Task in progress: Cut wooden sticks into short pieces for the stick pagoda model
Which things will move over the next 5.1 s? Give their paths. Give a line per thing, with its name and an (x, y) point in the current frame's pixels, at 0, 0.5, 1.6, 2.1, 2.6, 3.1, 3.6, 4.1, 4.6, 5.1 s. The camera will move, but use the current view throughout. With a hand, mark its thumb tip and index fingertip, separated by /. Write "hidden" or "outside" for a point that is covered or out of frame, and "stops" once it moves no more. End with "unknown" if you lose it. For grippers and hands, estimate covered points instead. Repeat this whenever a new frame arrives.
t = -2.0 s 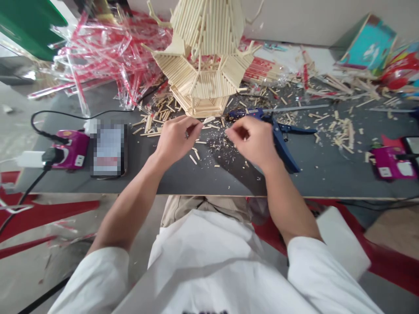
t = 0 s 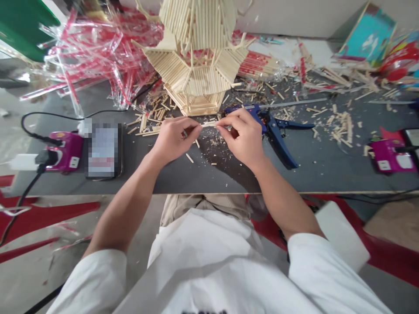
right hand: (219, 127)/(215, 127) (217, 128)/(212, 129) (214, 133)/(217, 119) (213, 134)/(215, 124) (212, 133)/(214, 128) (211, 135)/(214, 130) (213, 134)/(217, 126) (214, 134)/(218, 128) (215, 132)/(216, 126) (218, 131)/(216, 130)

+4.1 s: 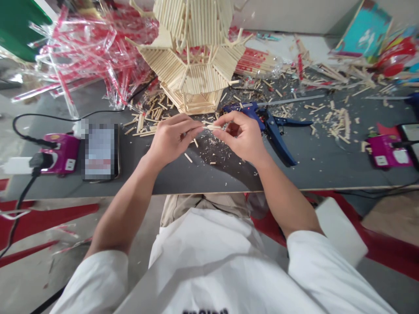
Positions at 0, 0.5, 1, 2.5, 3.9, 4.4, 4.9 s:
right hand: (212, 133)/(216, 127) (214, 131)/(215, 125) (216, 130)/(214, 129) (215, 133)/(218, 121) (213, 132)/(213, 130) (210, 136)/(210, 130) (210, 136)/(209, 133)

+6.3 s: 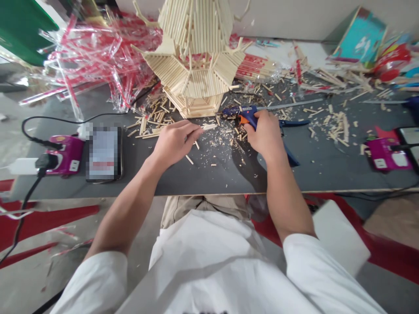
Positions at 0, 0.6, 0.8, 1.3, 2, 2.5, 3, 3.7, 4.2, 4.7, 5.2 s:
blue hot glue gun: (247, 113) (249, 106) (246, 102) (235, 107) (236, 107) (239, 107) (249, 107) (251, 115) stops
wooden stick with glued bundle tip: (208, 127) (206, 124) (205, 124) (203, 124) (203, 125) (203, 125) (204, 124) (202, 120) (202, 120) (208, 125) (209, 129)
short wooden stick piece: (190, 160) (190, 160) (190, 160) (190, 160) (190, 160) (190, 160) (190, 160) (186, 158) (208, 138) (219, 127) (214, 129)
left hand: (200, 131)/(200, 133) (196, 127)/(197, 131) (197, 127)/(198, 130) (196, 127)/(197, 130) (196, 127)/(197, 131) (196, 127)/(197, 131) (196, 127)/(197, 130) (194, 122)/(194, 129) (195, 123)/(194, 130) (200, 127)/(200, 133) (205, 131)/(202, 137)
right hand: (245, 125)/(251, 116) (236, 124)/(251, 119) (235, 118)/(247, 120) (230, 122)/(239, 124) (233, 122)/(239, 122) (238, 120)/(242, 120) (242, 122)/(250, 118) (196, 159)/(187, 158) (210, 143)/(204, 142) (224, 123)/(226, 127) (217, 124)/(220, 128)

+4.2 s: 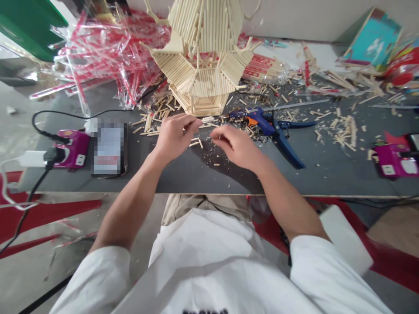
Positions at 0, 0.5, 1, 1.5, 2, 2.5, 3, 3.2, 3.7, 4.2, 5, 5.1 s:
wooden stick with glued bundle tip: (208, 120) (214, 125) (215, 129) stops
short wooden stick piece: (213, 138) (225, 127) (219, 129) (218, 128) hidden hidden hidden hidden hidden hidden hidden hidden
left hand: (200, 122)/(199, 129) (206, 126)/(205, 132) (210, 131)/(207, 136) (208, 130)/(206, 136) (210, 131)/(208, 135) (210, 133)/(210, 135) (208, 130)/(210, 131) (208, 132)/(210, 131) (210, 134)/(212, 132) (209, 136)/(212, 133) (207, 131)/(211, 128) (207, 131)/(211, 129)
right hand: (215, 142)/(209, 141) (230, 123)/(231, 127) (223, 124)/(226, 128) (223, 126)/(226, 130) (219, 133)/(220, 130) (221, 135)/(221, 130) (222, 136)/(221, 127) (223, 135)/(220, 129) (224, 133)/(219, 129) (223, 134)/(218, 129) (220, 137)/(220, 121) (221, 136)/(220, 124)

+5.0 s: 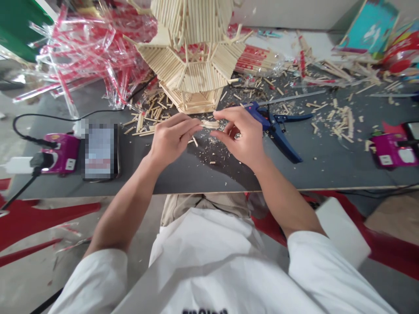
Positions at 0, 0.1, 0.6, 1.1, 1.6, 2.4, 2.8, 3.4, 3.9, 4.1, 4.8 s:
wooden stick with glued bundle tip: (209, 125) (209, 125) (208, 127) (210, 125) (211, 127) (215, 129) (215, 130) (213, 131) stops
left hand: (200, 128)/(204, 125) (200, 129)/(204, 126) (202, 130)/(204, 129) (202, 129)/(205, 128) (202, 131)/(206, 129) (206, 136)/(209, 134) (208, 138)/(210, 136) (212, 140)/(207, 136) (206, 134)/(208, 131) (206, 133)/(208, 132) (207, 136)/(208, 133)
right hand: (213, 134)/(213, 117) (214, 133)/(212, 121) (214, 132)/(213, 126) (213, 135)/(214, 123) (214, 134)/(214, 128) (214, 133)/(216, 125) (213, 137)/(216, 125) (212, 139)/(213, 129) (212, 137)/(213, 129) (212, 137)/(213, 131) (211, 138)/(211, 133)

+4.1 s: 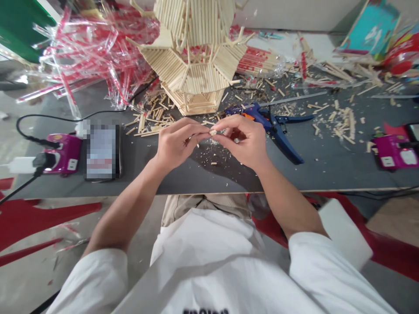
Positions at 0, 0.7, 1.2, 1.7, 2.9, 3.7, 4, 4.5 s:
wooden stick with glued bundle tip: (213, 132) (212, 134) (212, 133) (211, 131) (211, 129) (208, 131) (207, 130) (202, 125)
left hand: (207, 134)/(209, 133) (208, 137)/(209, 134) (208, 136)/(210, 133) (206, 134)/(210, 132) (215, 139)/(209, 132) (214, 139)/(209, 134) (213, 135)/(212, 132) (207, 127)/(207, 129)
right hand: (213, 138)/(215, 132) (213, 139)/(213, 134) (213, 139)/(213, 133) (213, 137)/(215, 135) (212, 138)/(215, 131) (210, 141)/(212, 134) (208, 140)/(213, 133) (249, 115)/(265, 107)

